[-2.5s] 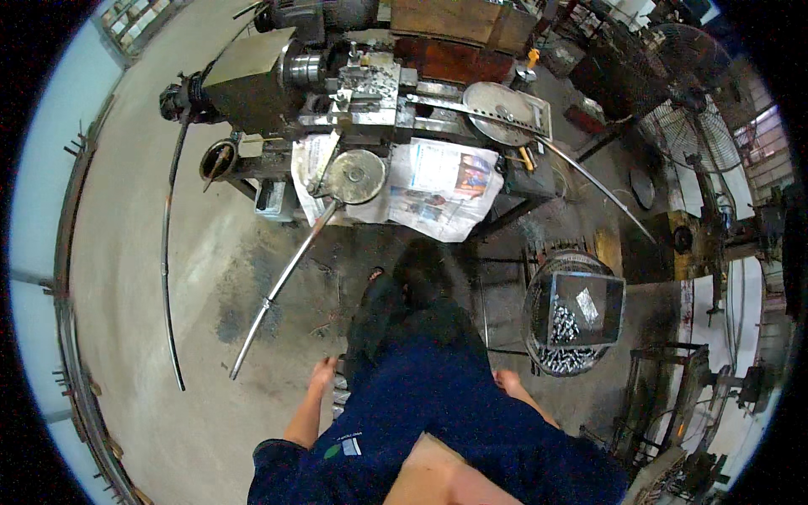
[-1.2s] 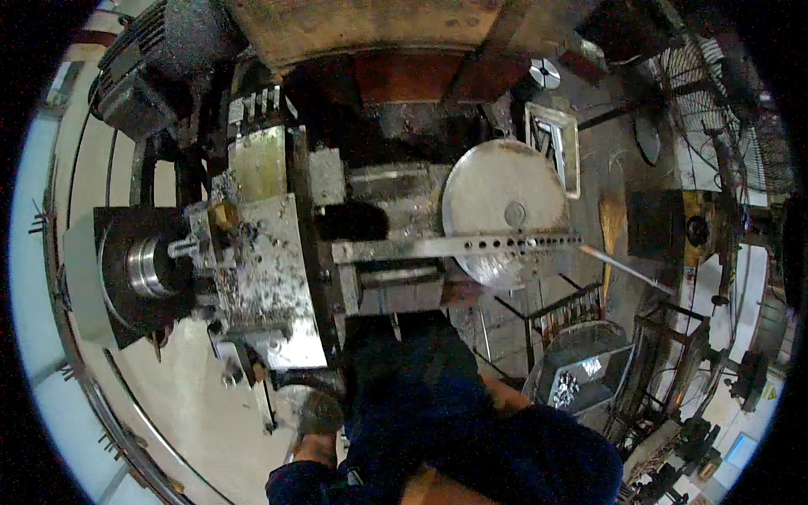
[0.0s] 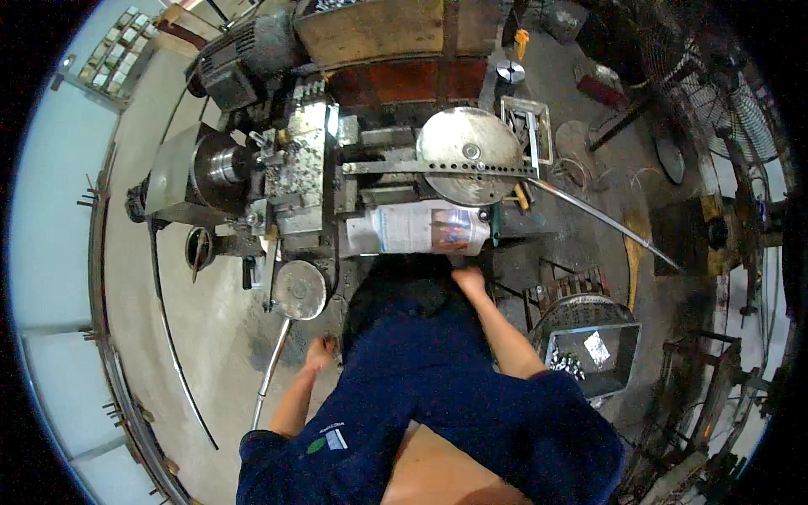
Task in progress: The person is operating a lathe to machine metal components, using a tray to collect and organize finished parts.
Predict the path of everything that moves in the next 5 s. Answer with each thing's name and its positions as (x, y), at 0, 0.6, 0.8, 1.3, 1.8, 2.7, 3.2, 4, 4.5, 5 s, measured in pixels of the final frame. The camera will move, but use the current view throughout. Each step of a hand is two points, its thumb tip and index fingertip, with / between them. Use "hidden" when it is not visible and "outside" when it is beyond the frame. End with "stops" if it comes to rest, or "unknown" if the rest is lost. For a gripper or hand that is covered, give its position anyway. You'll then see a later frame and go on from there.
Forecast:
steel feed lever with small disc: (268, 372) (268, 372) (268, 372) (268, 372) (268, 372) (268, 372) (268, 372) (294, 360) (282, 386) (272, 355)
left hand: (340, 342)/(339, 339) (352, 377)/(355, 376) (351, 370)/(355, 369) (349, 367)/(351, 366) (350, 376)/(352, 373) (348, 389)/(351, 387) (353, 370)/(357, 371) (297, 356)/(293, 343) (300, 361)/(302, 356) (299, 345)/(302, 336)
right hand: (458, 275)/(462, 271) (497, 358)/(497, 362) (497, 346)/(497, 350) (489, 339)/(488, 341) (482, 357)/(479, 356) (489, 354)/(486, 360) (453, 319)/(448, 327) (620, 256)/(634, 230) (607, 263)/(619, 251) (589, 362)/(591, 362)

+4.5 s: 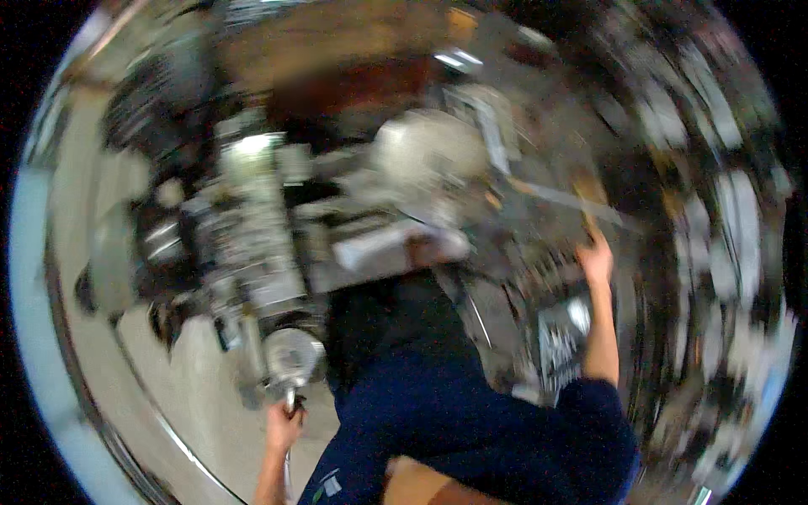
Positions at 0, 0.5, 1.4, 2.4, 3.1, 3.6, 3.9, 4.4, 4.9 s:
long curved clamping lever: (158, 410) (158, 410) (158, 410) (185, 411) (171, 400) (147, 411) (155, 424) stops
steel feed lever with small disc: (288, 436) (269, 411) (282, 394) (302, 423) (302, 423) (302, 423) (302, 423) (302, 423) (289, 432)
steel feed lever with large disc: (574, 202) (574, 202) (574, 202) (574, 202) (574, 202) (574, 202) (574, 202) (574, 193) (531, 252)
left hand: (301, 409)/(301, 404) (299, 397)/(297, 385) (303, 396)/(295, 384) (207, 423)/(197, 415) (212, 426)/(207, 423) (165, 432)/(159, 428) (221, 348)/(214, 349) (220, 342)/(213, 337) (308, 411)/(296, 399)
right hand: (579, 241)/(588, 227) (575, 331)/(576, 330) (554, 334)/(559, 330) (220, 241)/(214, 227) (207, 233)/(211, 213) (194, 241)/(197, 228) (325, 224)/(304, 204) (586, 212)/(593, 185) (553, 309)/(558, 302)

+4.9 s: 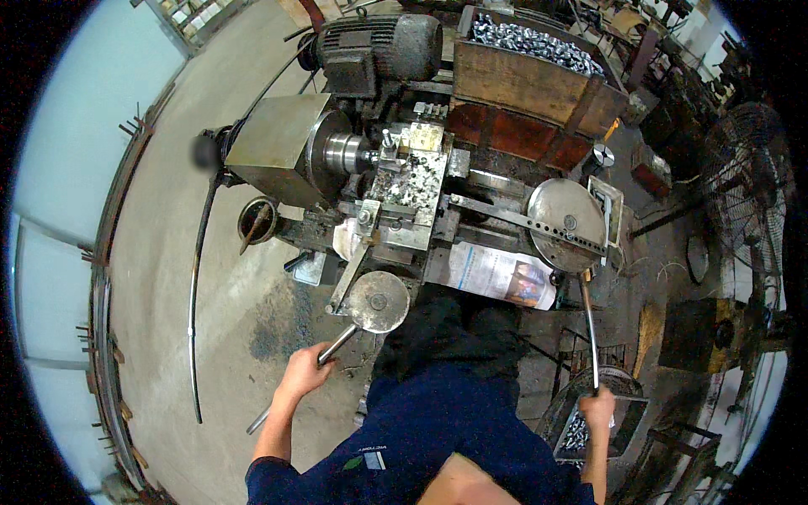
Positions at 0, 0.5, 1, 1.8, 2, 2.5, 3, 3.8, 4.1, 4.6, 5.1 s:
long curved clamping lever: (193, 290) (193, 290) (193, 290) (193, 290) (193, 290) (206, 284) (210, 285) (213, 264) (217, 245) (222, 249) (227, 260)
steel feed lever with large disc: (592, 338) (578, 344) (648, 299) (658, 312) stops
small steel fitting: (370, 157) (370, 157) (370, 157) (370, 157) (370, 157) (352, 154) (420, 113) hidden hidden hidden hidden
left hand: (337, 365)/(334, 350) (337, 362)/(335, 350) (294, 268)/(283, 256) (280, 260)/(274, 254) (191, 255)/(187, 254) (198, 306)/(212, 324) (226, 330)/(223, 336) (223, 281)/(224, 278) (231, 274)/(232, 270) stops
right hand: (587, 398)/(594, 394) (570, 400)/(575, 397) (650, 311)/(668, 294) (519, 205)/(510, 171) (387, 175)/(377, 157) (365, 183)/(363, 168) (423, 129)/(438, 122) (662, 275)/(661, 258) (636, 403)/(639, 398) (580, 443)/(584, 443) (583, 436)/(586, 438)

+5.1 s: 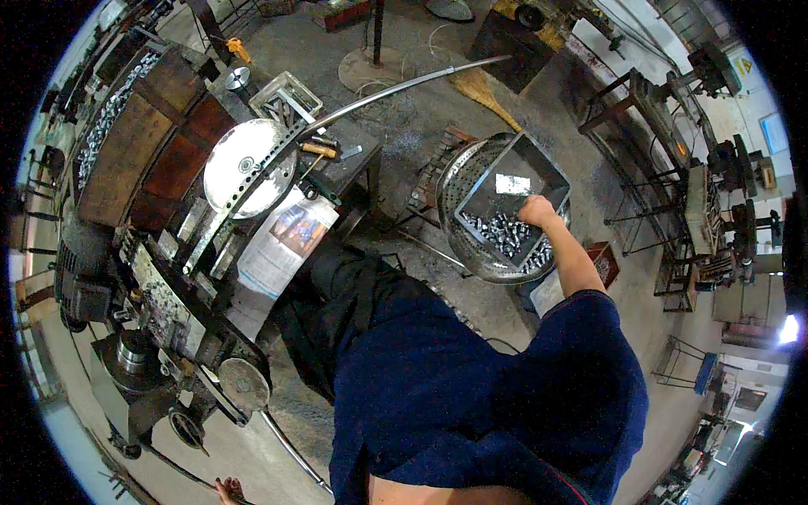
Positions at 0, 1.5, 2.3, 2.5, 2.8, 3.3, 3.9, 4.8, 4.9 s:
long curved clamping lever: (196, 477) outside outside (226, 499) (218, 489) (210, 483) outside stops
steel feed lever with large disc: (410, 83) (410, 83) (410, 83) (410, 83) (410, 83) (410, 83) (410, 83) (412, 100) (420, 115)
small steel fitting: hidden (227, 319) (151, 305) (152, 305) (149, 297) (149, 298) (143, 309) (148, 319) (148, 319)
left hand: (214, 480)/(213, 474) (195, 365)/(222, 363) (226, 503)/(214, 501) (251, 499)/(252, 501) (252, 487)/(257, 496) (255, 486)/(254, 491) outside (248, 424)/(241, 421) (255, 430)/(247, 428)
right hand: (521, 214)/(527, 210) (251, 373)/(216, 372) (155, 332)/(147, 324) (156, 335)/(150, 324) (155, 327)/(148, 318) (150, 332)/(146, 322) (135, 346)/(129, 342) (444, 102)/(446, 87) (446, 119)/(448, 105)

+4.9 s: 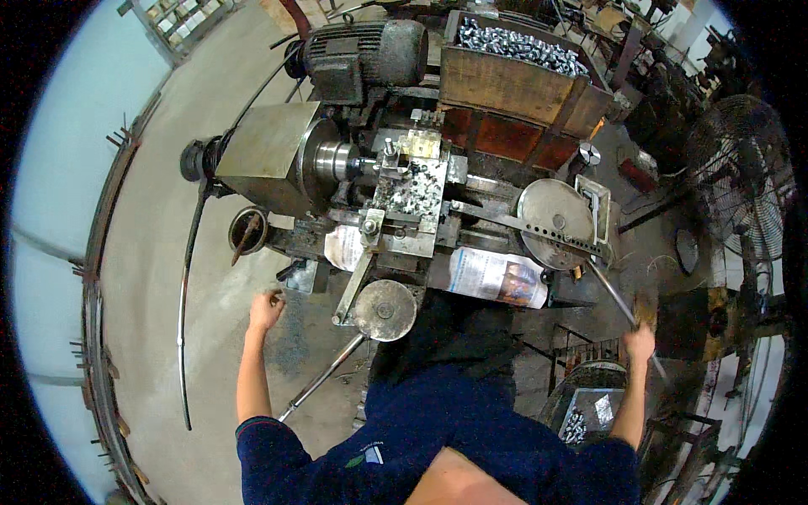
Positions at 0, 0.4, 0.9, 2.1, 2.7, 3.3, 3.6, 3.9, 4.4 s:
long curved clamping lever: (183, 290) (183, 290) (183, 290) (183, 290) (199, 301) (212, 304) (213, 304) (210, 295) (203, 220)
steel feed lever with large disc: (626, 316) (575, 333) (606, 319) (656, 319) stops
small steel fitting: (365, 165) (365, 165) (365, 165) (365, 165) (351, 160) (447, 87) (507, 53) hidden hidden
left hand: (283, 303)/(280, 293) (291, 318)/(289, 309) (281, 293)/(279, 285) (260, 273)/(252, 260) (190, 322)/(207, 341) (202, 313)/(222, 326) (203, 310)/(220, 322) (203, 305)/(215, 313) (252, 280)/(256, 281)
right hand: (629, 333)/(639, 327) (568, 388)/(570, 386) (617, 353)/(625, 351) (446, 203)/(439, 175) (363, 191)/(360, 177) (449, 101)/(466, 91) (509, 71)/(509, 59) (597, 147)/(597, 128) (615, 416)/(619, 414)

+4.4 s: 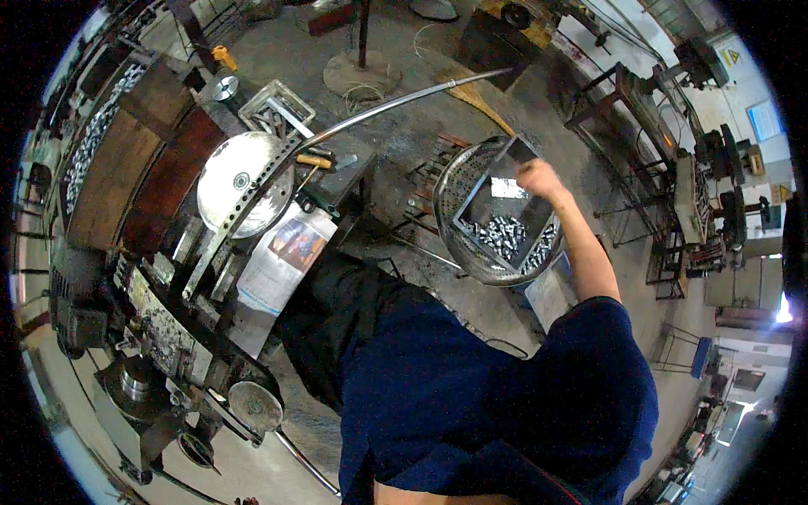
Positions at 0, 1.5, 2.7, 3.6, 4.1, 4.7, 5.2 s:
long curved clamping lever: (183, 489) outside outside outside outside stops
steel feed lever with small disc: (307, 465) (307, 465) (307, 465) (307, 465) (307, 465) (307, 465) (324, 457)
steel feed lever with large disc: (410, 97) (410, 97) (410, 97) (410, 97) (410, 97) (403, 171) (381, 200)
metal lathe tool slide: (170, 326) (170, 326) (170, 326) (170, 326) (170, 326) (189, 306) (181, 316)
small steel fitting: hidden (227, 329) (150, 320) (151, 334) (150, 343) stops
left hand: (239, 467)/(241, 461) (192, 388)/(211, 368) outside outside (251, 431)/(242, 427) (281, 448)/(271, 441) (312, 432)/(306, 431)
right hand: (520, 181)/(521, 174) (243, 391)/(220, 396) (161, 361)/(150, 353) (148, 377)/(137, 373) (304, 161)/(290, 153) (456, 193)/(456, 178) (440, 227)/(448, 219)

